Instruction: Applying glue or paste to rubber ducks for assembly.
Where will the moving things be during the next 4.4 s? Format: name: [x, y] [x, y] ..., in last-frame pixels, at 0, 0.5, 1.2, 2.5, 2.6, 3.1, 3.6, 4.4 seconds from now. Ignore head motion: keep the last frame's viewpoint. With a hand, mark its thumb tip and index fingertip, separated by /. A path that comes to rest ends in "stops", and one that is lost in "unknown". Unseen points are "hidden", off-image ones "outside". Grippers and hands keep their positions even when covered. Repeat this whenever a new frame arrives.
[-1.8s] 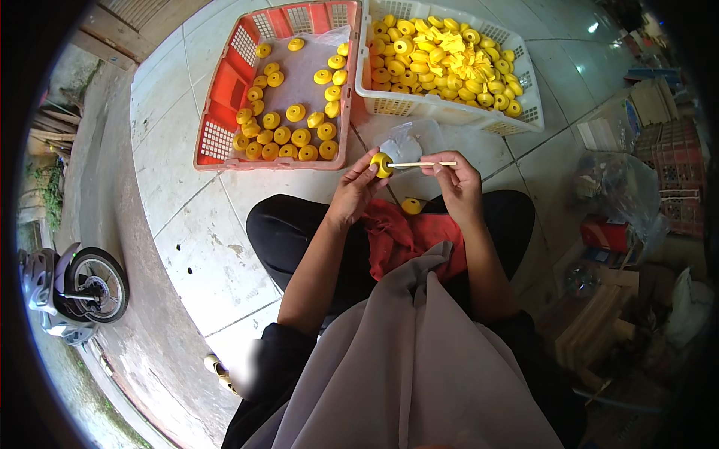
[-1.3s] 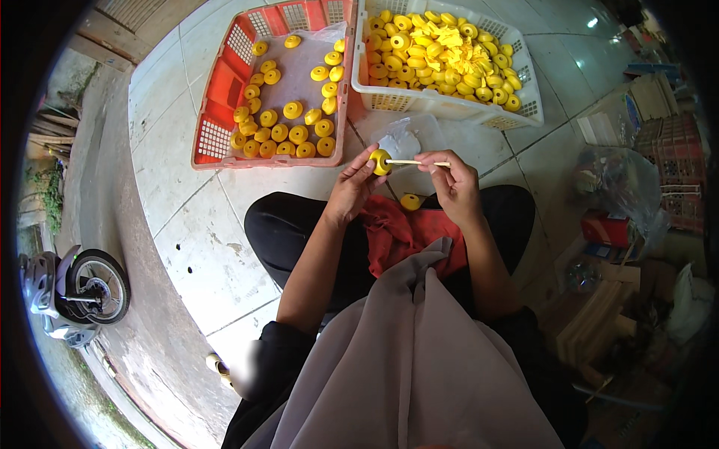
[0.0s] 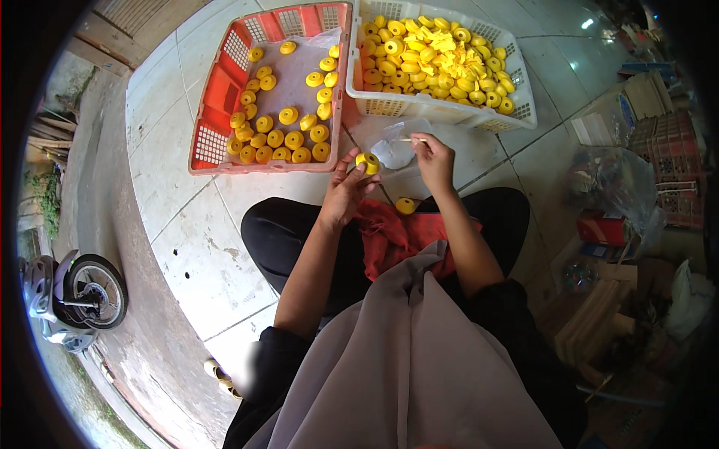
thin wooden glue stick: [411, 140] [397, 138] [463, 166] [460, 200] [461, 201] [465, 203] [462, 211] [498, 201]
round yellow duck part with hole: [367, 164] [369, 166] [389, 170] [398, 182] [399, 183] [400, 184] [401, 185] [390, 186]
left hand: [361, 167]/[359, 151] [355, 163]/[361, 154] [377, 175]/[382, 154] [384, 192]/[389, 162] [385, 192]/[390, 163] [386, 194]/[390, 163] [388, 194]/[393, 164] [376, 195]/[383, 160]
right hand: [416, 141]/[414, 136] [406, 136]/[403, 133] [484, 166]/[486, 158] [470, 205]/[470, 207] [471, 205]/[471, 206] [471, 207]/[472, 200] [466, 214]/[473, 206] [524, 200]/[518, 197]

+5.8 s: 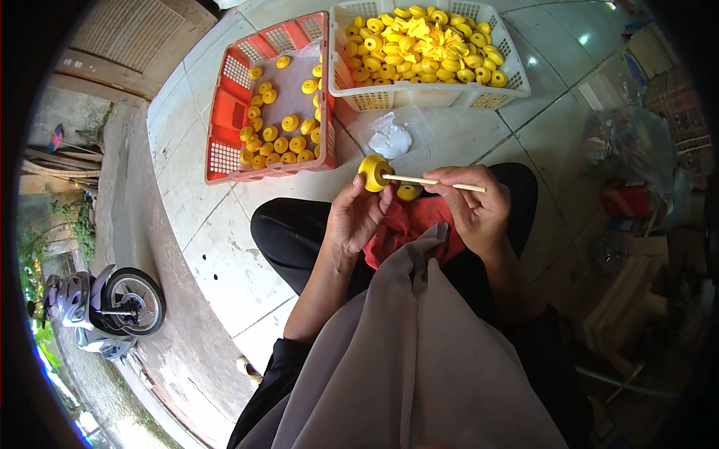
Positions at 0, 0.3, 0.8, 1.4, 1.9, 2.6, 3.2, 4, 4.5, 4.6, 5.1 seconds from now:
thin wooden glue stick: [434, 182] [431, 183] [431, 184] [427, 186] [427, 184] [425, 187] [427, 134] [393, 126] [408, 127] stops
round yellow duck part with hole: [375, 173] [375, 174] [375, 175] [374, 178] [377, 183] [375, 187] [361, 185] [356, 190] [362, 181] [362, 185] [355, 185]
right hand: [443, 185]/[446, 175] [440, 185]/[438, 176] [432, 186]/[440, 175] [428, 188]/[436, 177] [429, 187]/[433, 177] [433, 186]/[431, 180] [434, 137]/[429, 133] [398, 122]/[396, 121] [414, 123]/[412, 122] [402, 126]/[400, 124] [409, 123]/[407, 123]

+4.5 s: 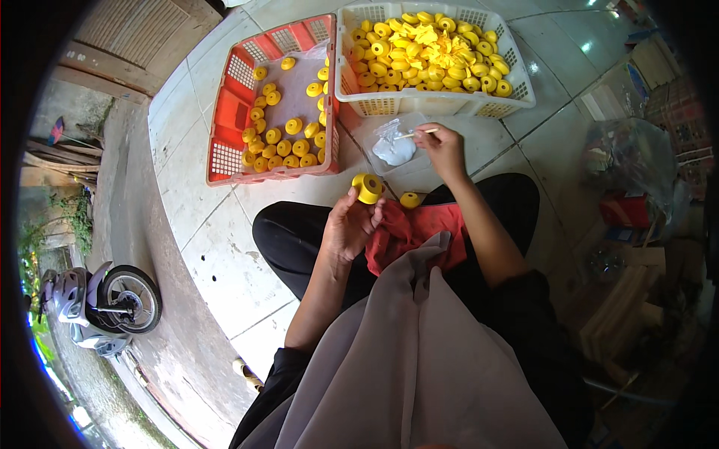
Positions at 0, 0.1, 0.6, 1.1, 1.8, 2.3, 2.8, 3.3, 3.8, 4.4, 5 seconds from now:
thin wooden glue stick: [413, 135] [405, 135] [408, 136] [431, 165] [424, 185] [426, 191] [443, 189] [453, 190] [445, 191] [571, 199] [426, 138]
round yellow duck part with hole: [367, 189] [367, 192] [360, 192] [368, 190] [373, 194] [375, 194] [391, 189] [408, 173] [403, 175] hidden hidden
left hand: [351, 188]/[371, 182] [350, 192]/[370, 186] [347, 195]/[364, 186] [354, 193]/[371, 180] [356, 192]/[376, 183] [355, 187]/[379, 184] [372, 184]/[393, 180] [401, 191]/[397, 155] [398, 190]/[396, 155] [454, 166]/[456, 156] [416, 210]/[416, 194]
right hand: [420, 131]/[417, 130] [407, 133]/[405, 132] [414, 131]/[412, 131] [449, 153]/[441, 152] [432, 183]/[424, 180] [435, 186]/[427, 184] [453, 186]/[446, 181] [456, 187]/[445, 164] [436, 193]/[419, 167] [582, 202]/[581, 184] [435, 138]/[432, 131]

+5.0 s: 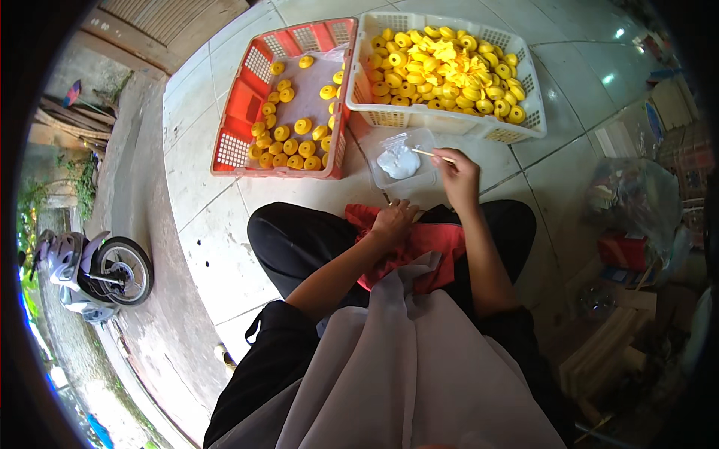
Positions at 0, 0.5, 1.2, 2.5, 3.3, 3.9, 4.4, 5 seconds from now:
thin wooden glue stick: [434, 156] [401, 152] [436, 158] [400, 182] [402, 180] [401, 185] [418, 170] [402, 151]
round yellow duck part with hole: hidden [411, 213] [364, 172] [365, 176] [366, 178] [365, 180] [361, 178] [361, 169]
left hand: [415, 225]/[417, 209] [415, 222]/[414, 205] [363, 173]/[373, 160] [359, 173]/[377, 166] [360, 174]/[377, 167] [357, 173]/[377, 169] [354, 171]/[375, 168] [361, 169]/[363, 165]
right hand: [442, 157]/[441, 150] [406, 151]/[404, 146] [455, 152]/[451, 149] [410, 183]/[400, 176] [406, 182]/[406, 173] [405, 184]/[407, 180] [427, 169]/[424, 165] [402, 149]/[404, 145]

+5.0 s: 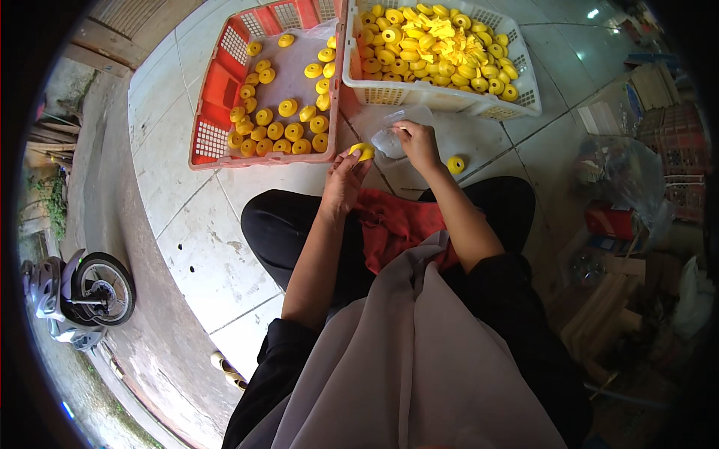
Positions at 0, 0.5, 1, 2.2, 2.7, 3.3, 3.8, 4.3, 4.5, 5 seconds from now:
thin wooden glue stick: [395, 130] [430, 131] [406, 143] [398, 156] [398, 159] [416, 139] [397, 135] [433, 133] [420, 151] [407, 164]
left hand: [356, 151]/[356, 147] [352, 149]/[362, 146] [350, 146]/[365, 146] [349, 145]/[369, 150] [350, 146]/[370, 150] [346, 146]/[366, 149] [350, 151]/[362, 149] [351, 151]/[368, 141] stops
right hand: [395, 128]/[396, 124] [440, 124]/[438, 124] [419, 136]/[415, 134] [404, 159]/[399, 153] [405, 159]/[401, 152] [421, 140]/[418, 135] [403, 134]/[397, 129] [445, 130]/[441, 126] [436, 148]/[429, 142] [420, 165]/[409, 161]

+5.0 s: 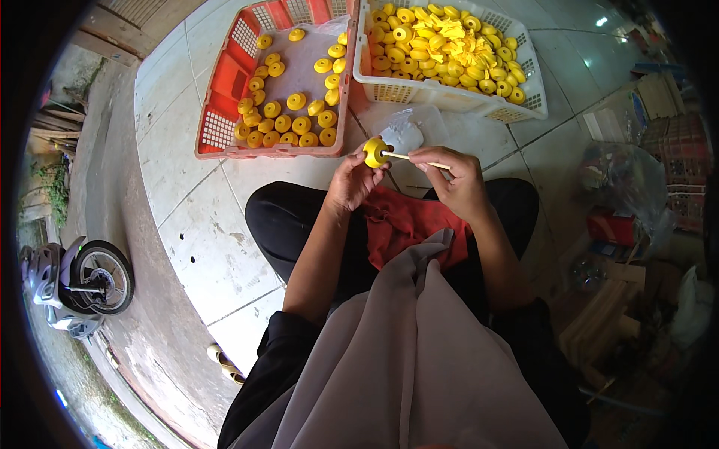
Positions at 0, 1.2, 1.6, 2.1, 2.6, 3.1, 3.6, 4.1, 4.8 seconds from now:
thin wooden glue stick: [416, 159] [413, 159] [449, 168] [433, 187] [440, 191] [448, 199] [536, 196] [601, 196] [599, 207]
round yellow duck part with hole: [376, 153] [376, 156] [371, 157] [397, 159] [401, 159] [393, 162] [398, 164] [476, 146] [482, 154]
left hand: [362, 151]/[381, 136] [362, 156]/[381, 138] [356, 159]/[378, 141] [386, 166]/[396, 138] [392, 164]/[401, 137] [377, 152]/[398, 142] [378, 153]/[408, 150] [478, 154]/[476, 126] [495, 122]/[480, 120]
right hand: [428, 161]/[418, 157] [414, 162]/[417, 156] [451, 161]/[447, 155] [426, 183]/[421, 151] [436, 183]/[429, 157] [437, 197]/[429, 167] [442, 195]/[431, 172] [606, 210]/[607, 197] [606, 223]/[608, 213]

